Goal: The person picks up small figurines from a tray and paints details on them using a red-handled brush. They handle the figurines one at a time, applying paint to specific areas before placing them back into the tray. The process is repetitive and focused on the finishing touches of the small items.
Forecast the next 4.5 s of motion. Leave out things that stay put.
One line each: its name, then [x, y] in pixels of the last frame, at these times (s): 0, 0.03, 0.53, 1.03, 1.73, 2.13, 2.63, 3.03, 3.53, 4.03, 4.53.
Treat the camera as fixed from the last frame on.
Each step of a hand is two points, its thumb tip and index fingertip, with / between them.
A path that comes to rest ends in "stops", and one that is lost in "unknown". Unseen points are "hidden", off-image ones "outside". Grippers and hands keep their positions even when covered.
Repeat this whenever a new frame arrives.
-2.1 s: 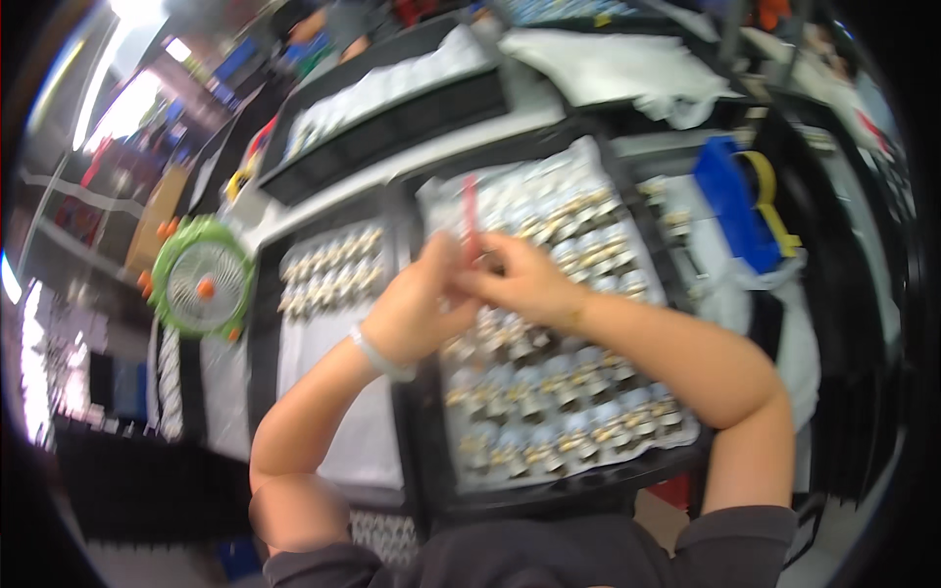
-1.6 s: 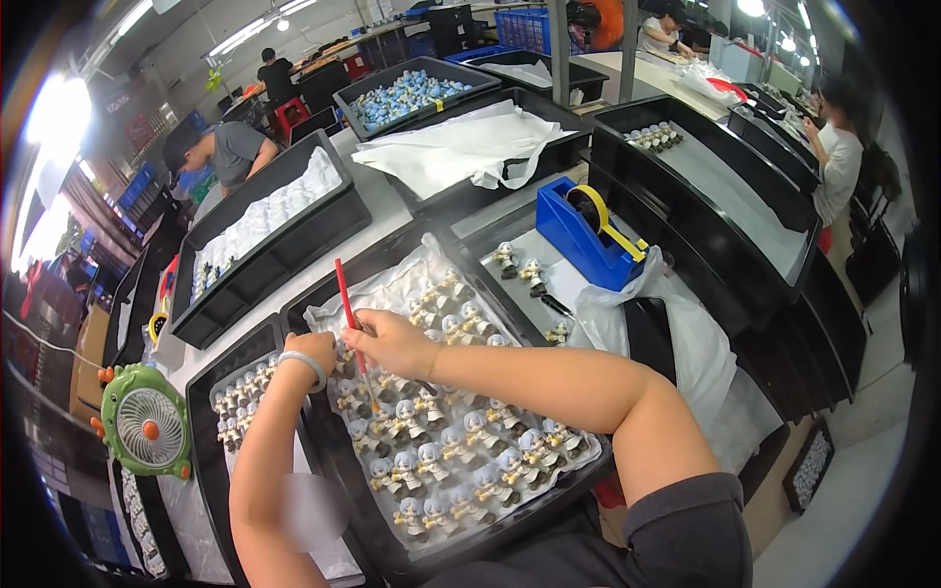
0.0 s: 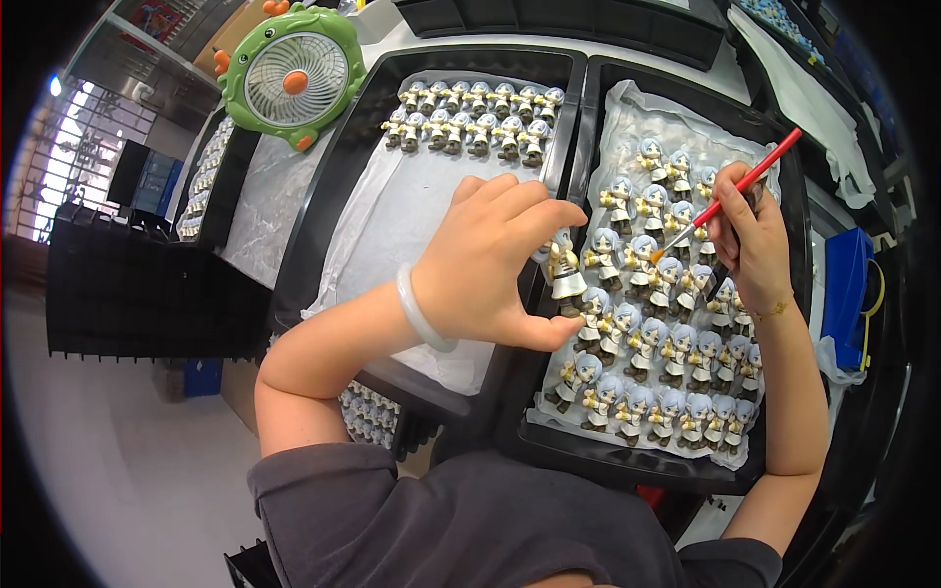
red-handled paintbrush: [731, 193] [730, 193] [726, 191] [729, 193] [733, 191] [731, 189] [707, 210] [692, 216] [725, 207] stops
blue-haired figurine: [565, 272] [564, 273] [388, 117] [379, 167] stops
blue-haired figurine: [651, 159] [651, 159] [651, 159] [651, 159] [651, 159] [651, 159] [651, 159] [631, 174] [581, 212] [560, 260] [559, 269]
left hand: [554, 310]/[573, 224] [555, 310]/[573, 224] [388, 149]/[388, 95] [356, 183]/[362, 135] [407, 153]/[418, 112] [426, 154]/[441, 113] [503, 109]/[525, 79] [642, 141]/[637, 126] [563, 276]/[591, 148] [552, 315]/[586, 202] [561, 306]/[572, 213]
right hand: [724, 179]/[717, 191] [723, 179]/[717, 192] [718, 176]/[714, 190] [718, 180]/[713, 190] [722, 178]/[717, 186] [719, 177]/[713, 187] [693, 209]/[684, 218] [671, 229]/[677, 242] [714, 190]/[711, 209] stops

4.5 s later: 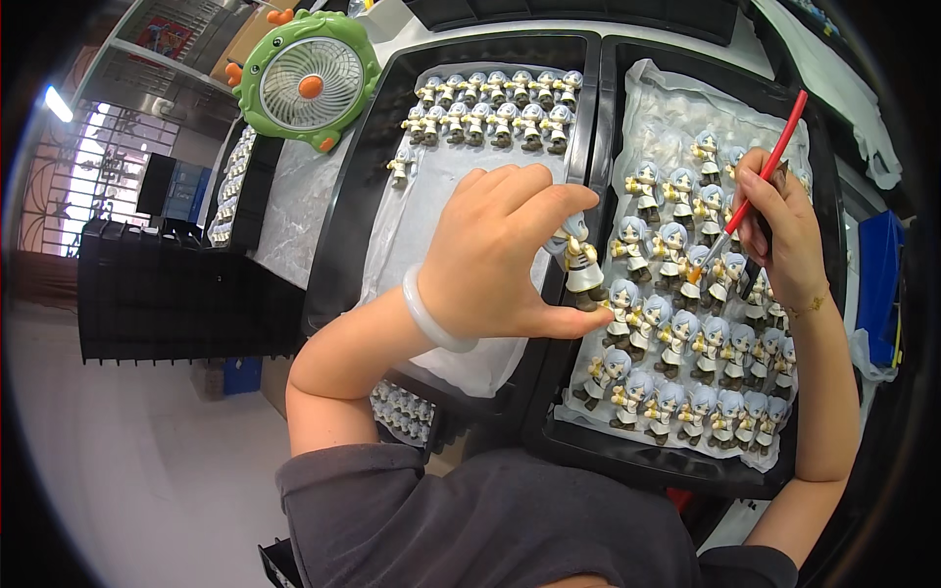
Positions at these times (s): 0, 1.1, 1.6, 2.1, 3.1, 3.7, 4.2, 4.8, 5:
red-handled paintbrush: [754, 188] [683, 250] [705, 244] [755, 196] [756, 196] [757, 249] [779, 194] [678, 266] [689, 259]
blue-haired figurine: [581, 262] hidden hidden [423, 162] stops
blue-haired figurine: [706, 154] [706, 154] [690, 115] [537, 249] [562, 271] [581, 285] [430, 135] [445, 155] [449, 161]
left hand: [584, 300]/[590, 203] [516, 120]/[539, 77] [682, 110]/[683, 94] [525, 309]/[547, 173] [553, 312]/[573, 220] [562, 321]/[589, 236] [439, 166]/[431, 111] [612, 133]/[631, 100] [732, 170]/[725, 138]
right hand: [746, 170]/[741, 188] [668, 277]/[674, 284] [691, 272]/[698, 274] [744, 180]/[744, 199] [754, 181]/[734, 193] [721, 256]/[706, 266] [756, 188]/[735, 197] [668, 305]/[672, 322] [675, 298]/[687, 319]

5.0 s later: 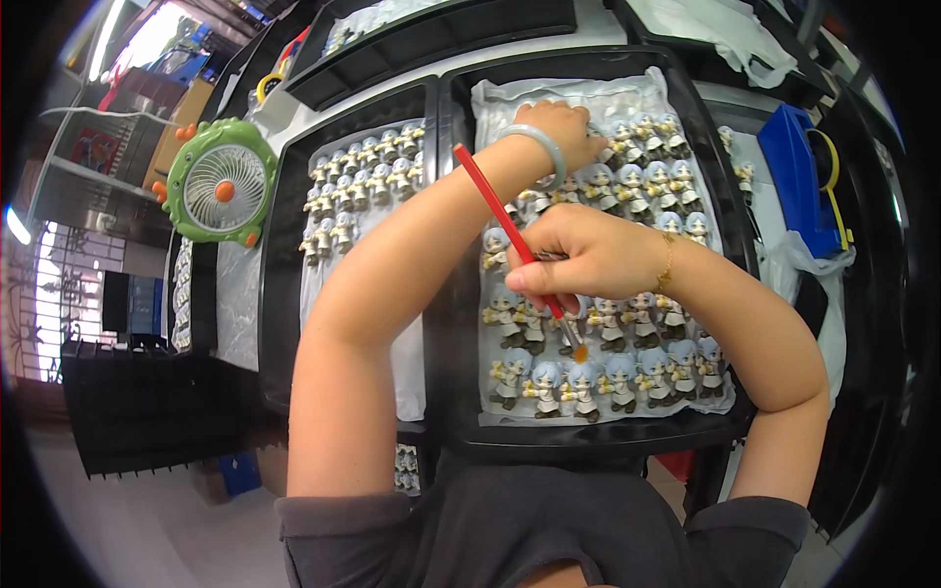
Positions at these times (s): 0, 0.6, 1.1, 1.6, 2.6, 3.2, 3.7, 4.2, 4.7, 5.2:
red-handled paintbrush: [520, 247] [567, 169] [579, 165] [580, 171] [565, 176] [525, 278] [556, 189] [576, 177] stops
blue-haired figurine: [595, 143] [420, 208] [395, 289] [417, 305] [364, 223] stops
blue-haired figurine: [625, 141] [625, 141] hidden hidden hidden [630, 139] [469, 155] [415, 269] [423, 282] [340, 196]
left hand: [593, 147]/[581, 121] [418, 247]/[426, 159] [426, 349]/[409, 238] [448, 327]/[429, 256] [366, 250]/[361, 203] [627, 142]/[615, 122] [444, 148]/[483, 113] [416, 322]/[402, 203] [432, 314]/[405, 235] [360, 225]/[337, 179]
right hand: [513, 285]/[544, 299] [546, 177]/[553, 209] [562, 159]/[576, 201] [564, 154]/[578, 198] [541, 193]/[558, 226] [511, 311]/[546, 323] [535, 221]/[558, 248] [558, 174]/[582, 218] [564, 169]/[588, 210] [562, 171]/[585, 209]

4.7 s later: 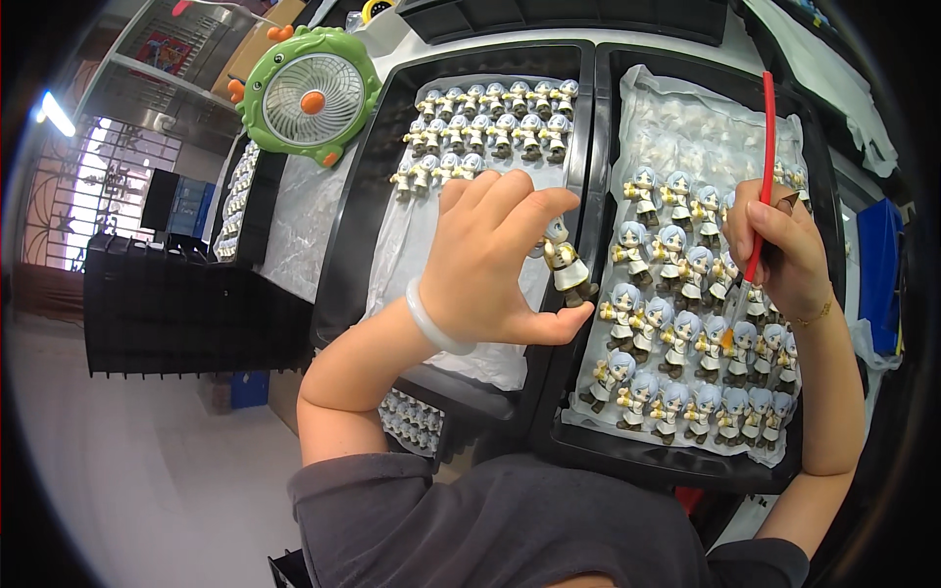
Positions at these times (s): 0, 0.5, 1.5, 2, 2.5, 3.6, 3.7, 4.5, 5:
red-handled paintbrush: [762, 213] [760, 215] [744, 283] [765, 208] [767, 202] [769, 210] [771, 214] [735, 259] [756, 229]
blue-haired figurine: [563, 262] [478, 135] [496, 175] stops
blue-haired figurine: hidden hidden [776, 178] [638, 169] [591, 270] [519, 177] [527, 174] hidden hidden
blue-haired figurine: [801, 190] [801, 190] [801, 190] [801, 190] hidden hidden hidden [788, 177] [563, 215]
slim black hand tool: [765, 257] [763, 258] [774, 319] [777, 249] [777, 236] [774, 248] [779, 254] [775, 250] [772, 248]
left hand: [567, 300]/[569, 205] [496, 175]/[475, 116] [778, 176]/[764, 151] [626, 207]/[640, 117] [567, 335]/[606, 213] [521, 200]/[522, 156] [518, 196]/[521, 151] [782, 169]/[773, 145] [539, 283]/[553, 151]
right hand: [753, 201]/[753, 246] [749, 201]/[748, 243] [739, 313]/[739, 346] [755, 194]/[747, 237] [761, 183]/[757, 229] [765, 191]/[758, 235] [760, 197]/[754, 239] [722, 290]/[728, 314] [746, 247]/[743, 270]

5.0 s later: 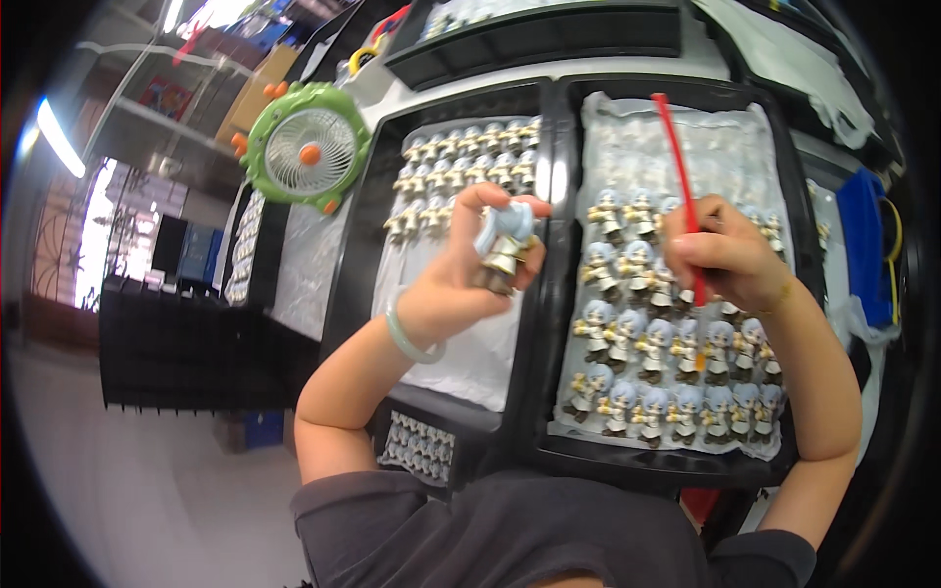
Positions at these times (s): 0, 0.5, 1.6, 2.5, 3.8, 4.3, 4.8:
blue-haired figurine: [504, 245] [501, 297] [463, 234] [439, 265] [451, 284] [428, 280] [421, 281]
slim black hand tool: [712, 243] [693, 271] [684, 275] stops
left hand: [502, 306]/[500, 193] [514, 333]/[529, 247] [492, 251]/[487, 184] [485, 270]/[482, 210] [507, 295]/[505, 235] [501, 293]/[484, 212] [502, 306]/[484, 225]
right hand: [680, 246]/[689, 269] [687, 232]/[699, 264] stops

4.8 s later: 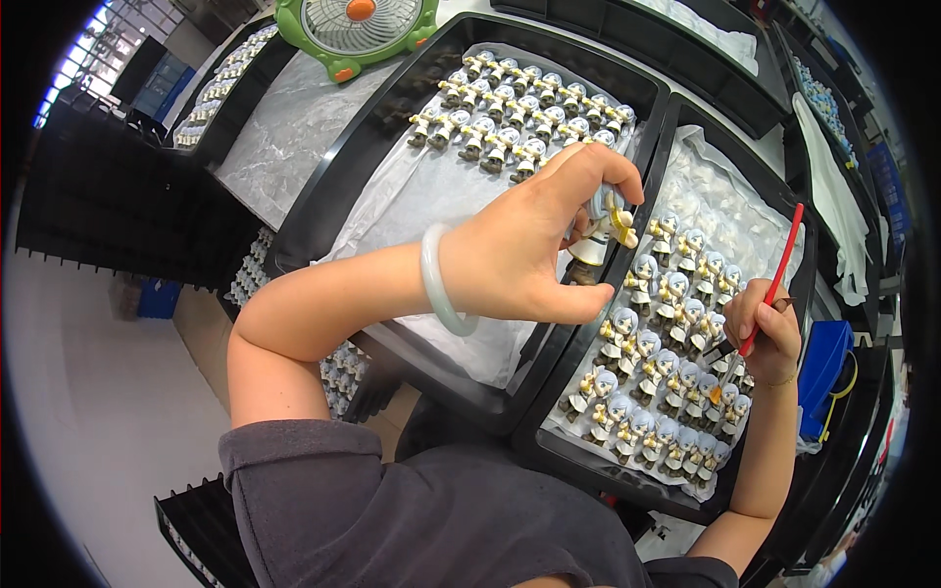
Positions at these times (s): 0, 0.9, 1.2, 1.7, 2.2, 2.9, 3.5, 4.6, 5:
blue-haired figurine: [603, 235] [609, 251] [601, 276] [590, 292] [591, 299] [602, 295] [608, 303] [609, 261] [610, 259]
left hand: [598, 290]/[632, 198] [606, 289]/[635, 237] [608, 327]/[644, 272] [592, 351]/[620, 296] [594, 361]/[619, 308] [589, 388]/[642, 260] [594, 322]/[659, 268] [582, 305]/[657, 216] [591, 292]/[652, 229]

